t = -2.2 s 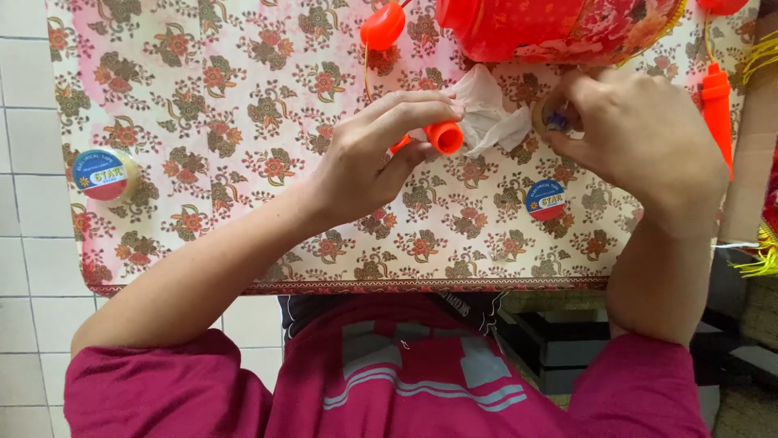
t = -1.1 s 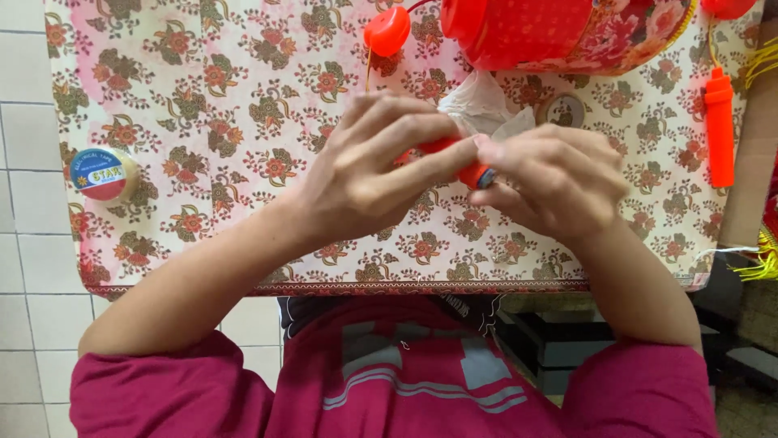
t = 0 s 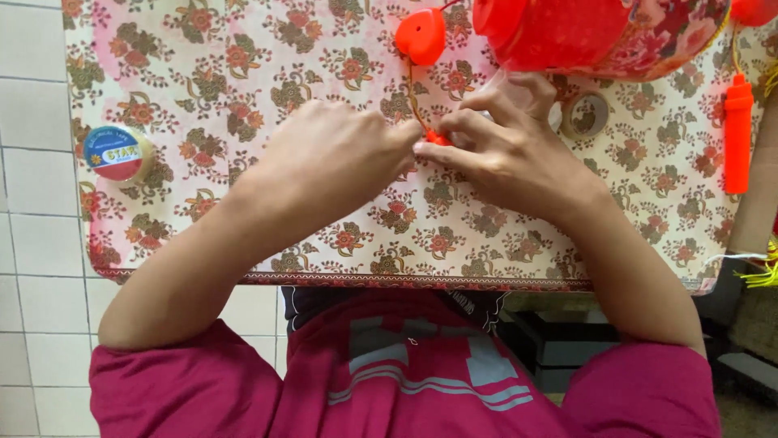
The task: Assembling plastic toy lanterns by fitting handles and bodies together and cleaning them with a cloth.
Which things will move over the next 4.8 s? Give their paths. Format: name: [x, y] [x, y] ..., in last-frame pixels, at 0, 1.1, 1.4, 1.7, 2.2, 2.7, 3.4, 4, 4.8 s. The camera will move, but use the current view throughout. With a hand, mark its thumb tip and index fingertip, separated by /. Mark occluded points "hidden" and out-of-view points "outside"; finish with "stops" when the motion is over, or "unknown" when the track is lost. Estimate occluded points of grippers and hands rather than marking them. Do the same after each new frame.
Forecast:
orange tube handle: hidden [457, 126] [455, 126] [444, 117] [461, 105] [460, 101] [464, 107] [467, 108] [458, 100]
orange handle cap on wire: [435, 139] [486, 122] [491, 123] [485, 118] [503, 113] [505, 114] [516, 115] [517, 113] [510, 110]
left hand: [410, 153]/[392, 142] [470, 151]/[472, 104] [456, 149]/[469, 90] [461, 132]/[467, 95] [467, 112]/[468, 79] [471, 110]/[459, 80] [479, 142]/[450, 84] [466, 125]/[460, 66] [464, 111]/[452, 80]
right hand: [472, 155]/[425, 147] [475, 115]/[486, 117] [491, 121]/[490, 115] [479, 111]/[496, 114] [491, 115]/[504, 102] [494, 125]/[509, 101] [508, 131]/[519, 95] [512, 130]/[519, 91] [501, 121]/[515, 101]

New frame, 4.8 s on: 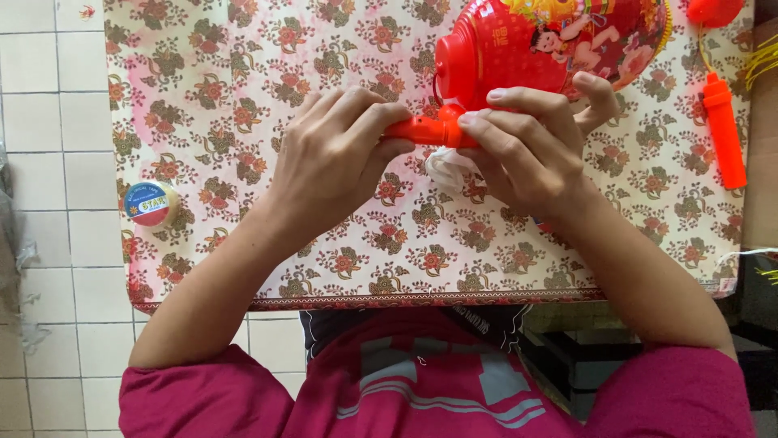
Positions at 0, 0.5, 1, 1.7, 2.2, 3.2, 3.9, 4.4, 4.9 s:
red printed plastic lantern: [550, 44] [550, 44] [550, 44] [550, 44] [550, 44] hidden [588, 18] [586, 14] [587, 10]
orange tube handle: [411, 129] [416, 130] [416, 134] [413, 131] [414, 141] [382, 62] [365, 57] stops
orange handle cap on wire: [455, 133] [456, 132] [457, 140] [455, 134] [454, 133] [403, 18] [385, 16] [375, 15] [384, 17]
left hand: [416, 138]/[402, 114] [412, 136]/[408, 112] [413, 141]/[395, 121] [421, 145]/[404, 119] [429, 165]/[422, 94] [375, 88]/[392, 63] [354, 84]/[375, 75] [348, 74]/[373, 79] [348, 86]/[373, 64]

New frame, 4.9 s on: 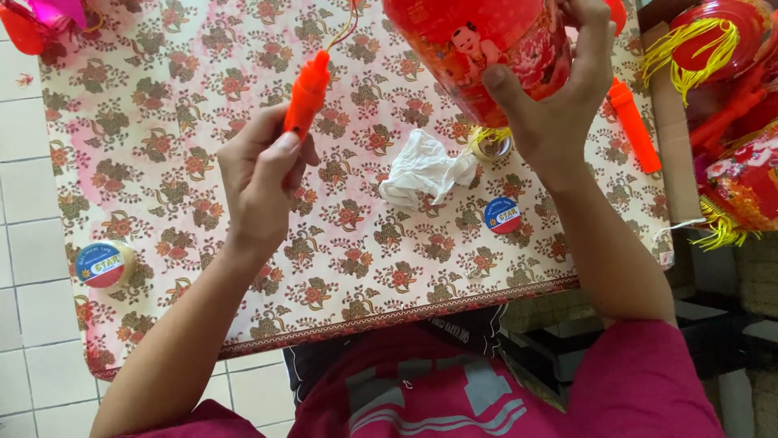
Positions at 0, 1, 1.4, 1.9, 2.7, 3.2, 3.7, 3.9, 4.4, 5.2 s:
red printed plastic lantern: [484, 51] [450, 55] [480, 74] stops
orange tube handle: [303, 107] [325, 132] [365, 171] [377, 181] [366, 185] [370, 183] [360, 199] [370, 184] [359, 181] hidden
orange handle cap on wire: [317, 69] [349, 125] [387, 168] [393, 179] [397, 182] [389, 185] [383, 195] [384, 189] [385, 179] [394, 172]
left hand: [293, 133]/[314, 110] [342, 145]/[317, 133] [377, 183]/[355, 162] [381, 194]/[371, 170] [381, 200]/[367, 167] [382, 199]/[366, 174] [388, 202]/[374, 194] [383, 198]/[372, 182] [384, 195]/[374, 178] [363, 170]/[373, 189]
right hand: [497, 75]/[553, 0] [447, 93]/[491, 4] [411, 146]/[414, 101] [387, 189]/[392, 153] [393, 189]/[399, 157] [392, 186]/[395, 158] [401, 183]/[396, 166] [394, 188]/[392, 167] [394, 187]/[393, 154] [403, 165]/[400, 152]

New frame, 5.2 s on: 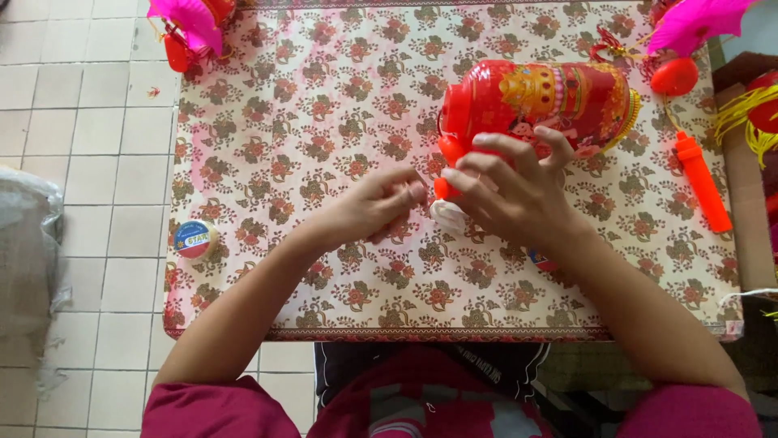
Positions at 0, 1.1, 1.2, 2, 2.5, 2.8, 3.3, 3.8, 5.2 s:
orange tube handle: hidden [421, 183] [413, 176] [424, 172] [391, 166] [416, 159] [399, 169] [373, 145] [426, 189]
orange handle cap on wire: [444, 187] [399, 217] [399, 217] [399, 217] [399, 217] [399, 217] [399, 217] [399, 217] [444, 184]
blue and white battery: hidden [537, 125] [568, 135] [556, 157] [548, 171] stops
blue and white battery: hidden hidden hidden hidden hidden [472, 154] [550, 176] [544, 181] hidden
left hand: [417, 185]/[423, 204] [422, 188]/[438, 182] [411, 176]/[431, 166] [419, 185]/[429, 153] [430, 184]/[437, 187] [397, 155]/[405, 153] [414, 170]/[399, 150] [384, 150]/[383, 128] [430, 207]/[431, 174]
right hand: [454, 186]/[452, 173] [555, 124]/[557, 117] [595, 118]/[598, 107] [469, 190]/[453, 160] [452, 192]/[428, 192] [491, 155]/[478, 154] [542, 179]/[552, 173] [527, 211]/[549, 174] [445, 189]/[448, 183]

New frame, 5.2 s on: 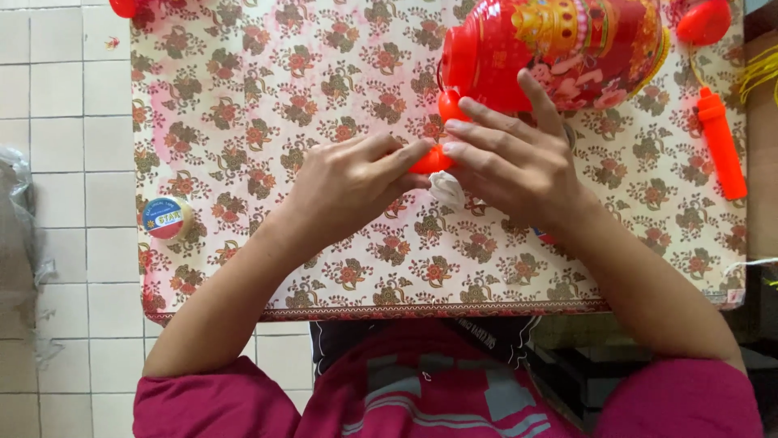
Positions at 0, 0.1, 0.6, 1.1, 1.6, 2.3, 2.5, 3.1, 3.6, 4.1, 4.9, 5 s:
red printed plastic lantern: [553, 51] [553, 51] [553, 51] [553, 51] [553, 51] [553, 51] [553, 51] [553, 51] [553, 51] [553, 51] [547, 79] [550, 79]
orange tube handle: [421, 161] [420, 164] [413, 170] [423, 175] [420, 158] [419, 152] [422, 149] [424, 144] [421, 145] [429, 155] [399, 100] [383, 85]
orange handle cap on wire: [442, 157] [438, 163] [443, 167] [439, 174] [458, 156] [467, 151] [470, 147] [475, 144] [477, 143] [486, 146] [443, 74] [410, 48]
left hand: [425, 181]/[426, 144] [422, 179]/[425, 145] [432, 187]/[431, 160] [422, 182]/[421, 184] [416, 150]/[400, 152] [424, 159]/[407, 136] [425, 168]/[412, 131] [401, 144]/[401, 119] [405, 150]/[404, 127] [426, 168]/[407, 145] [383, 124]/[383, 104] [378, 118]/[384, 96]
right hand: [442, 160]/[446, 153] [439, 169]/[439, 166] [443, 169]/[441, 170] [439, 172]/[441, 185] [451, 159]/[459, 156] [458, 166]/[469, 143] [467, 164]/[475, 138] [479, 154]/[485, 140] [475, 152]/[484, 142] [483, 154]/[489, 136] [541, 108]/[561, 22] [545, 117]/[571, 9]

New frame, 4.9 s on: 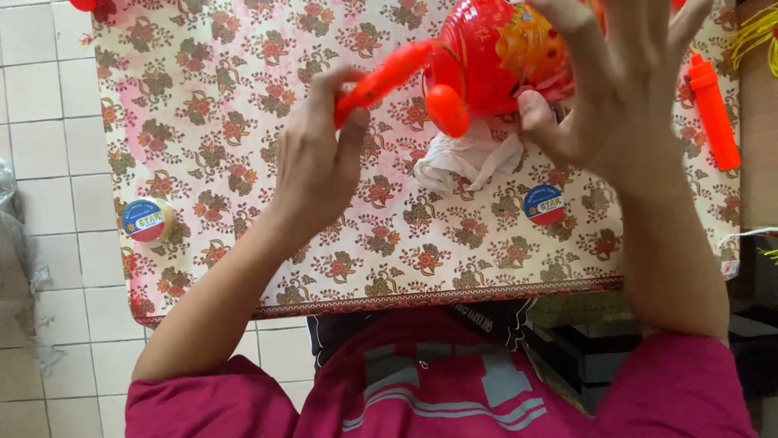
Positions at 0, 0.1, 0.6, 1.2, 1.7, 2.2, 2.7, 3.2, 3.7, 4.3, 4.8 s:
red printed plastic lantern: [529, 51] [533, 51] [494, 38] [335, 86] [377, 104] [404, 108] [441, 128] [433, 141] [395, 111] [456, 136] [424, 135]
orange tube handle: [377, 83] [359, 68] [331, 83] [201, 51] [273, 56] [302, 74] [360, 100] [361, 86] [316, 61] [375, 87] [353, 71]
orange handle cap on wire: [421, 52] [384, 25] [303, 28] hidden hidden [264, 26] [341, 53] [349, 52] [308, 45] [368, 56] [340, 45]
crumpled white cloth: [466, 158] [466, 158] [466, 158] [445, 162] [506, 104] [433, 166] [521, 92] [485, 100] [426, 168] [562, 84] [453, 140]
left hand: [363, 110]/[361, 88] [357, 103]/[362, 80] [399, 130]/[376, 83] [266, 71]/[253, 27] [355, 95]/[325, 57] [394, 136]/[360, 85] [408, 159]/[393, 73] [409, 160]/[409, 99] [321, 112]/[414, 99] [382, 126]/[409, 118] [361, 122]/[417, 116]
right hand: [526, 84]/outside [532, 93]/outside [471, 75]/outside [460, 144]/[445, 109] [484, 86]/[491, 68] [416, 186]/[423, 159] [514, 103]/[527, 68] [484, 166]/[464, 65] [435, 275]/[387, 186] [500, 135]/[565, 30] [436, 271]/[398, 161]

